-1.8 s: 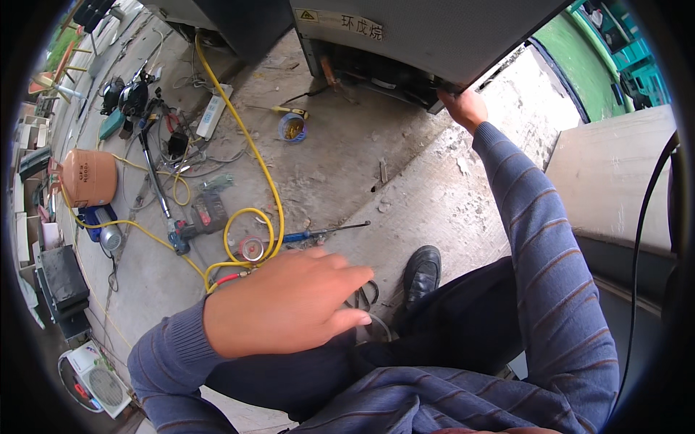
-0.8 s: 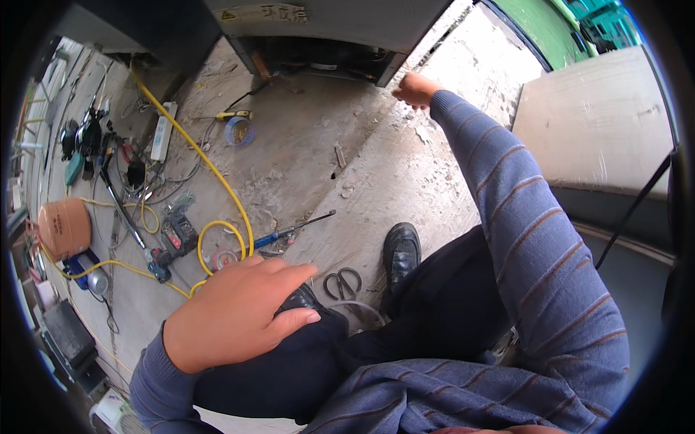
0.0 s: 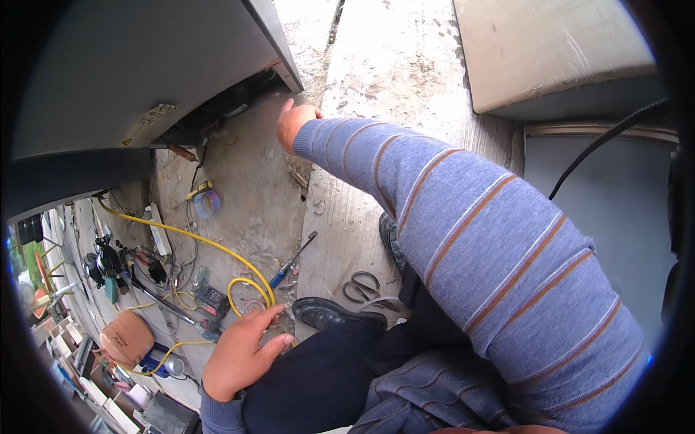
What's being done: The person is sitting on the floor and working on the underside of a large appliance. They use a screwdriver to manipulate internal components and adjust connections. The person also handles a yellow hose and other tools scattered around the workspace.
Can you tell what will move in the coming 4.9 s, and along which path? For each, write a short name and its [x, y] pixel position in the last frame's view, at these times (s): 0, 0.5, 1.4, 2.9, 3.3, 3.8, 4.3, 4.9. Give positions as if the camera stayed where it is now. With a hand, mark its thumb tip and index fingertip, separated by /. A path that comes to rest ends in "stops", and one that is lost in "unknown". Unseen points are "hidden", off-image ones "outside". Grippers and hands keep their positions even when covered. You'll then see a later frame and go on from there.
right hand: [300, 138]/[287, 102] [295, 155]/[292, 148] [299, 147]/[298, 145] [292, 154]/[295, 148] [218, 174]/[219, 174] [211, 164]/[200, 161] [204, 158]/[198, 162] [199, 163]/[196, 165]

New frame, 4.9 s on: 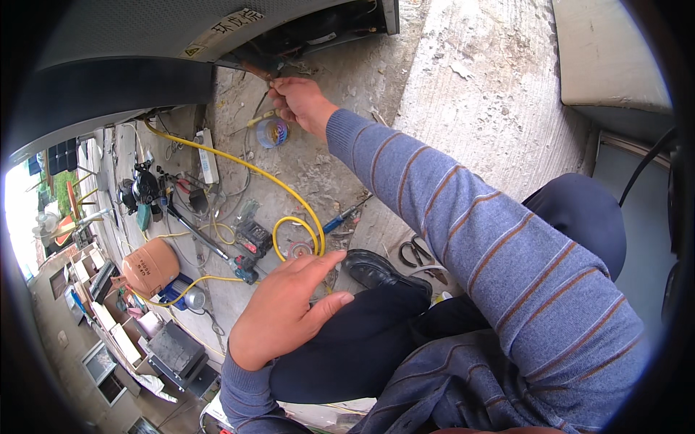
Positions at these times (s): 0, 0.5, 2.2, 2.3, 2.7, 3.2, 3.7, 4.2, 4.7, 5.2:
small blue plastic cup with yellow contents: [271, 132] [271, 132] [271, 132] [271, 132] [271, 132] [271, 132] [277, 130] [420, 49] [453, 48] [450, 51]
gray power cord with plug: [244, 184] [244, 184] [244, 184] [244, 184] [226, 196] [214, 233] [255, 232] [250, 232] [247, 249] [277, 233]
left hand: [348, 299]/[340, 254] [347, 297]/[339, 253] [230, 200]/[228, 203] [239, 180]/[238, 186] [225, 202]/[226, 201] [240, 226]/[236, 229] [251, 224]/[261, 218] [247, 226]/[250, 218] [258, 239]/[262, 232] [306, 230]/[317, 223]
right hand: [275, 84]/[270, 86] [275, 83]/[271, 86] [367, 194]/[384, 199] [407, 212]/[423, 219] [350, 201]/[359, 199] [260, 191]/[250, 180] [292, 138]/[280, 111] [412, 61]/[437, 38] [444, 36]/[482, 32] [257, 219]/[276, 223]

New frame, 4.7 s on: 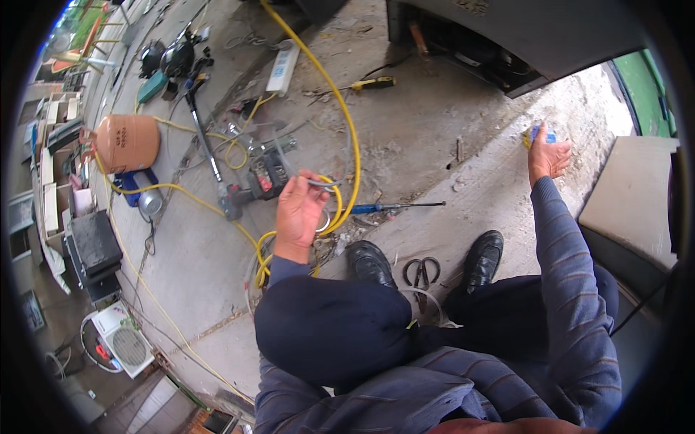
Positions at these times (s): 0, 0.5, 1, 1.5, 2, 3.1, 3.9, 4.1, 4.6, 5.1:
gray power cord with plug: [309, 181] [337, 185] [305, 264] [343, 240] [342, 251] [294, 221] [299, 220] [303, 217] [311, 199] [300, 189]
left hand: [300, 179]/[309, 174] [355, 199]/[365, 199] [252, 143]/[262, 135] [194, 151]/[203, 147] [211, 141]/[217, 134] [220, 48]/[234, 39] [268, 74]/[266, 69] [270, 77]/[269, 70] stops
right hand: [538, 125]/[562, 140] [310, 159]/[324, 175] [340, 272]/[327, 265] [437, 251]/[437, 249] [434, 237]/[432, 234] [430, 234]/[430, 230] [461, 278]/[451, 249] [462, 253]/[454, 219] [479, 248]/[467, 211] [469, 233]/[460, 198]

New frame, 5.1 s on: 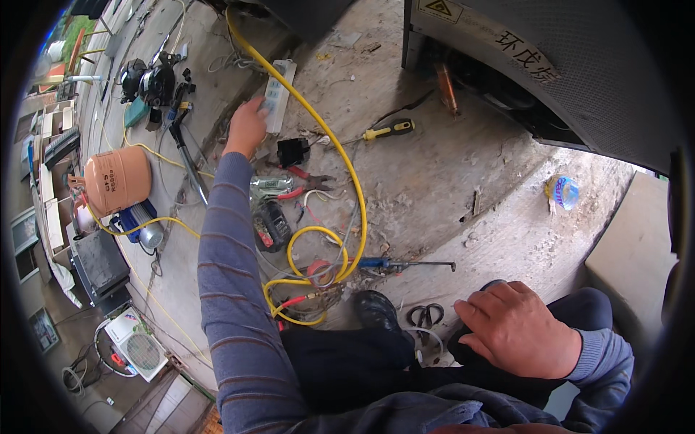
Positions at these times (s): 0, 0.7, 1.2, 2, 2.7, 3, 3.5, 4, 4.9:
left hand: [263, 111]/[262, 98] [272, 104]/[262, 98] [269, 107]/[262, 105] [274, 100]/[262, 92] [274, 101]/[261, 94] [270, 103]/[261, 92] [271, 102]/[261, 92] [273, 102]/[263, 92] [309, 169]/[307, 139]
right hand: [469, 342]/[468, 310] [473, 337]/[470, 302] [467, 304]/[474, 286] [460, 147]/[447, 155] [459, 126]/[445, 134] [453, 127]/[445, 134] [445, 135]/[438, 141] [447, 127]/[441, 134] [518, 143]/[524, 137]

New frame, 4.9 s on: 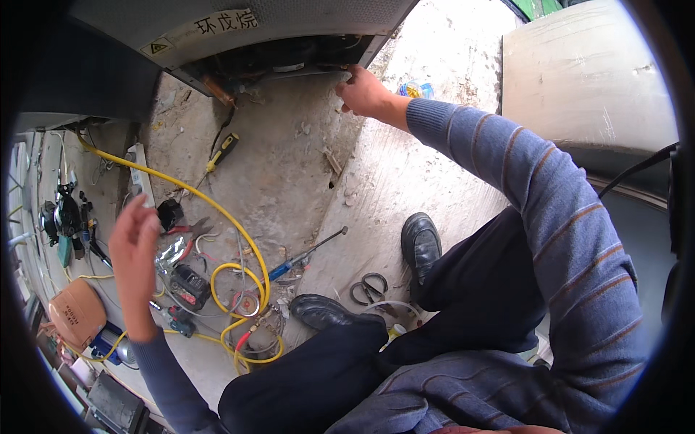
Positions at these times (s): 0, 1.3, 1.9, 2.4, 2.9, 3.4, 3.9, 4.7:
left hand: [152, 220]/[146, 199] [351, 400]/[336, 364] stops
right hand: [332, 87]/[344, 79] [333, 76]/[331, 88] [337, 75]/[334, 82] [336, 76]/[331, 80] [333, 75]/[333, 85] [331, 74]/[335, 77] [336, 74]/[338, 86] [328, 77]/[334, 74]

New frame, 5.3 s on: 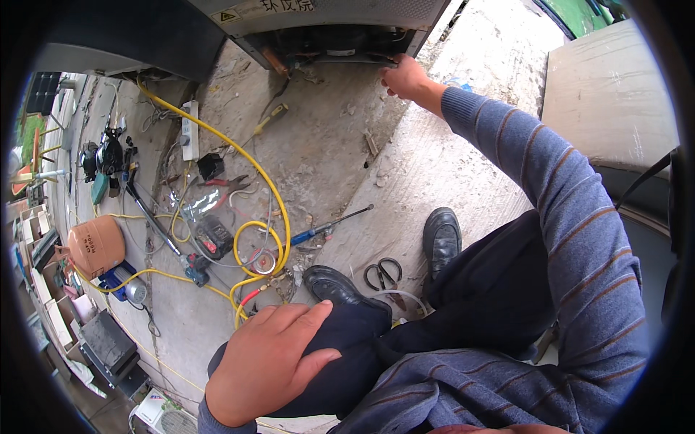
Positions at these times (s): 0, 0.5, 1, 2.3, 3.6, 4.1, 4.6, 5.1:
right hand: [381, 69]/[391, 70] [382, 67]/[389, 68] [381, 68]/[389, 66] [383, 69]/[394, 63] [384, 70]/[395, 63] [385, 68]/[396, 70] [373, 91]/[390, 104] [331, 121]/[339, 125]

